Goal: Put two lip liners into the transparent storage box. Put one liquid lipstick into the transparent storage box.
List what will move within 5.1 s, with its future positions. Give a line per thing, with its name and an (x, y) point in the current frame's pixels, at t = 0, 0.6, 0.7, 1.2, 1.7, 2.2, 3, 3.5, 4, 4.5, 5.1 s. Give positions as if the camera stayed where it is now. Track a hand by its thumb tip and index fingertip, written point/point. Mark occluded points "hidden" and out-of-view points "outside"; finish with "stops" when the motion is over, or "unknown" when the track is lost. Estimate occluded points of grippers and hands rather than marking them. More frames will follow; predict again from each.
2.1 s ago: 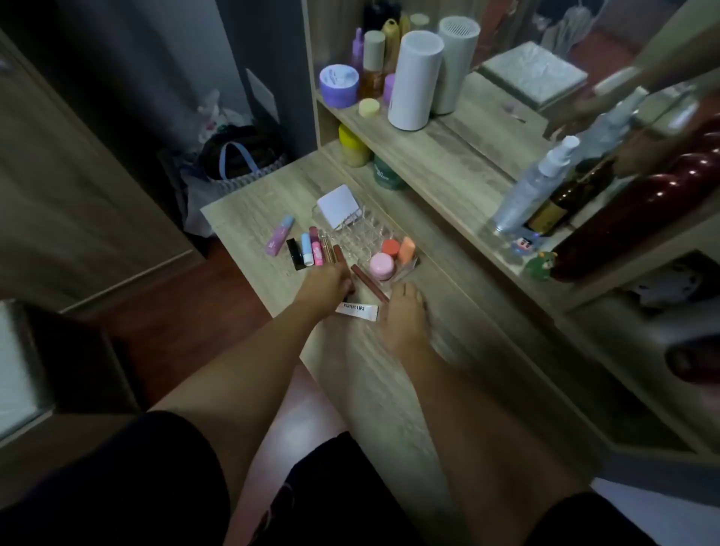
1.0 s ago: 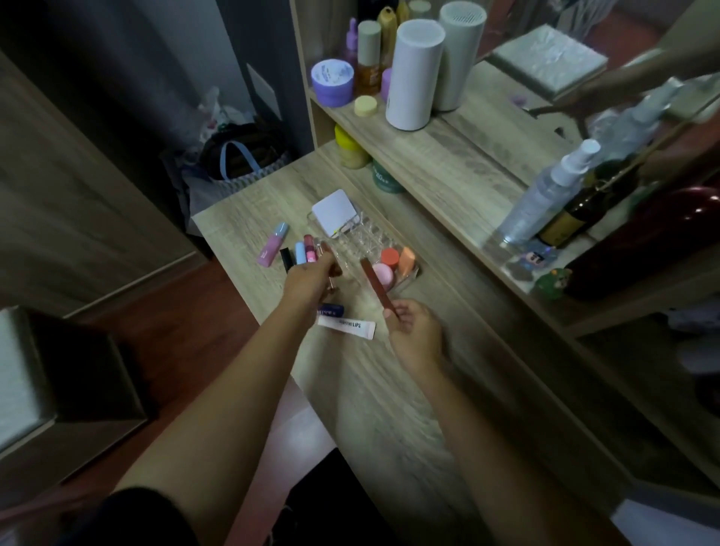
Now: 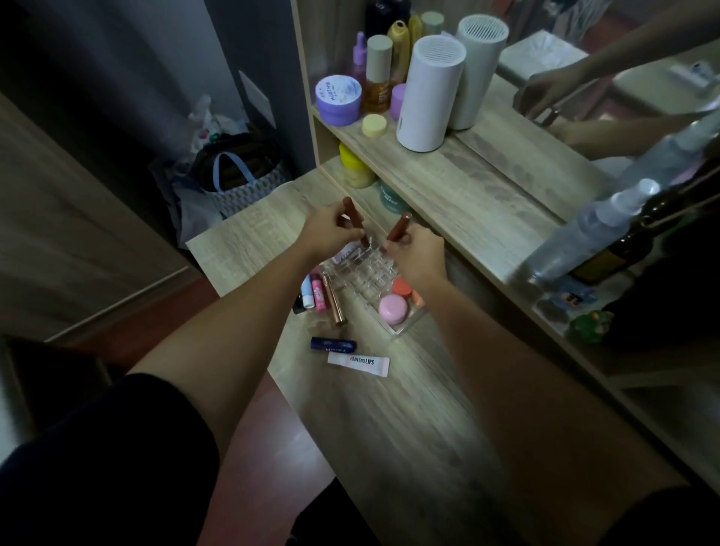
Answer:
brown lip liner: (354, 218) (367, 229) (368, 230) stops
brown lip liner: (398, 230) (390, 247) (389, 244) (384, 241) (383, 249) stops
pink and blue liquid lipstick: (274, 276) (274, 276) (274, 276) (274, 276) (274, 276) (276, 262) (327, 236) (345, 243) (355, 242) stops
rose-gold tube with silver cap: (333, 297) (333, 297) (333, 297) (333, 297) (333, 297) (327, 286) (411, 248) (416, 249) (403, 250) stops
left hand: (361, 235)/(360, 222) (368, 245)/(368, 227) (368, 244)/(370, 226) (358, 241)/(366, 218) (274, 259)/(274, 251) (279, 259)/(271, 271) (330, 240)/(328, 231) (347, 250)/(342, 239) (355, 256)/(352, 241) (358, 255)/(357, 241) (354, 255)/(354, 235)
right hand: (387, 245)/(392, 240) (385, 254)/(389, 254) (383, 252)/(387, 250) (377, 247)/(391, 233) (326, 283)/(331, 282) (341, 305)/(344, 301) (392, 256)/(396, 261) (408, 257)/(415, 254) (398, 258)/(403, 259) (388, 255)/(400, 249) (391, 252)/(408, 238)

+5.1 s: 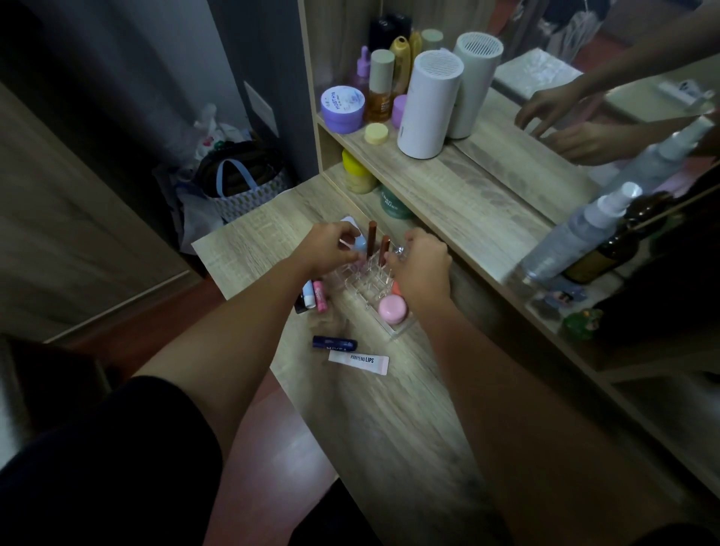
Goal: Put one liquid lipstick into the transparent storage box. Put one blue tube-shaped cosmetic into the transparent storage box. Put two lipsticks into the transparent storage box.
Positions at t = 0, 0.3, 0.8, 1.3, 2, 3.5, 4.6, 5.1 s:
light blue lip balm tube: (308, 294) (308, 294) (308, 294) (308, 289) (307, 268) (366, 264) stops
dark blue lip balm tube: (334, 343) (334, 343) (334, 343) (323, 341) (356, 306) (384, 285) (382, 276) (383, 275)
left hand: (356, 256)/(356, 237) (341, 252)/(337, 230) (301, 279)/(299, 268) (313, 318)/(302, 270) (319, 290)/(300, 253) (358, 265)/(363, 255) (363, 262)/(364, 259) (297, 271)/(297, 266)
right hand: (391, 253)/(408, 241) (381, 240)/(400, 222) (347, 302)/(343, 295) (320, 341)/(325, 331) (353, 306)/(358, 298) (376, 290)/(385, 274) (376, 280)/(386, 271) (344, 302)/(344, 297)

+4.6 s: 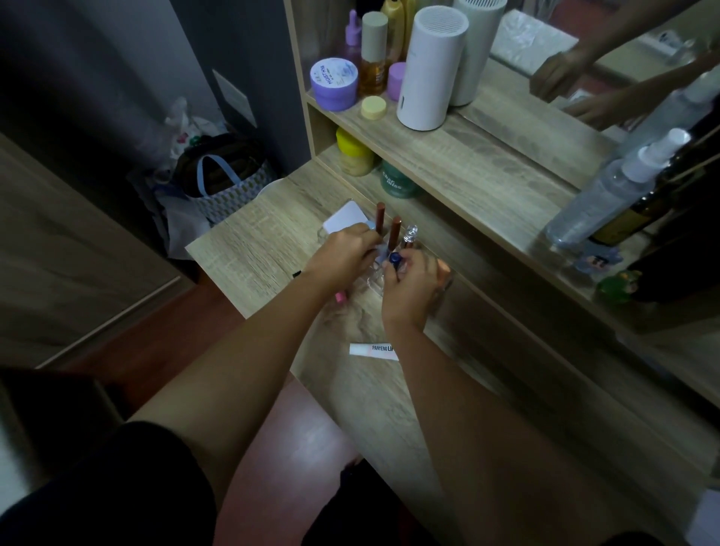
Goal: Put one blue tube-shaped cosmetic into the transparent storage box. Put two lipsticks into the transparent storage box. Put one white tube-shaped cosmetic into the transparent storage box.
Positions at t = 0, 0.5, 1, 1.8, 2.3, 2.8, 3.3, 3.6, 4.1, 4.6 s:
black lipstick: (297, 275) (297, 275) (289, 287) (331, 237) (347, 247) (347, 249) (353, 250) (356, 250) stops
pink lipstick: (340, 296) (340, 296) (324, 276) (375, 265) (369, 259) (362, 256) (365, 260) (369, 261) stops
white cosmetic squeeze tube: (375, 351) (375, 351) (375, 351) (375, 351) (375, 351) (375, 351) (375, 351) (375, 351) (359, 360) (392, 337)
left hand: (376, 247)/(376, 244) (305, 264)/(303, 259) (310, 275)/(298, 275) (333, 229)/(332, 214) (353, 257)/(351, 238) (350, 258)/(351, 241) (351, 255)/(357, 239) (351, 257)/(358, 237) (333, 285)/(337, 274) (348, 339)/(340, 306)
right hand: (391, 265)/(400, 254) (359, 291)/(358, 287) (342, 288)/(347, 283) (372, 276)/(374, 270) (368, 270)/(371, 265) (366, 266)/(370, 257) (368, 269)/(372, 267) (369, 271)/(376, 266) (376, 340)/(381, 316) (404, 335)/(401, 320)

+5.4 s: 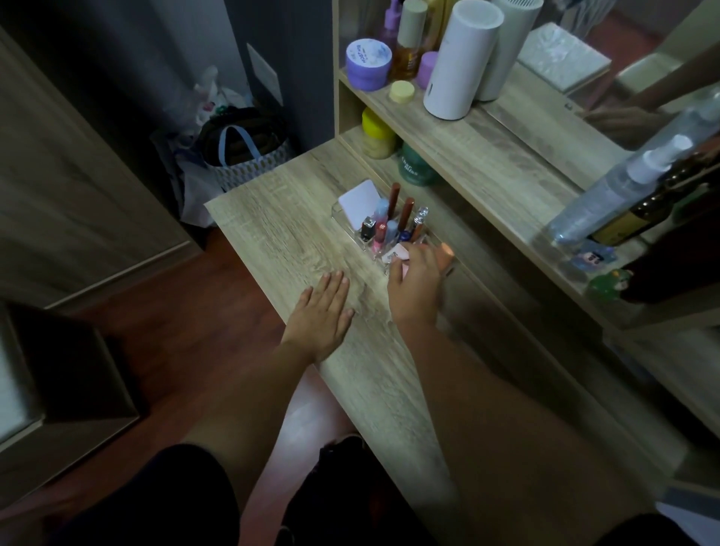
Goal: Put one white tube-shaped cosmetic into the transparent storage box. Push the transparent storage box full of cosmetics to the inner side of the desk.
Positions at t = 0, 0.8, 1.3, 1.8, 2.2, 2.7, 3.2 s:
transparent storage box: (391, 236) (391, 236) (392, 238) (390, 239) (395, 246) (429, 287) (492, 360)
left hand: (348, 309)/(342, 278) (348, 308)/(342, 277) (327, 259)/(320, 239) (338, 232)/(338, 201) (333, 240)/(348, 210) (375, 281)/(384, 250) (434, 360)/(442, 319)
right hand: (400, 258)/(404, 247) (398, 248)/(402, 240) (393, 281)/(432, 276) (391, 286)/(450, 266) (398, 294)/(457, 274) (434, 341)/(500, 318) (502, 419)/(576, 402)

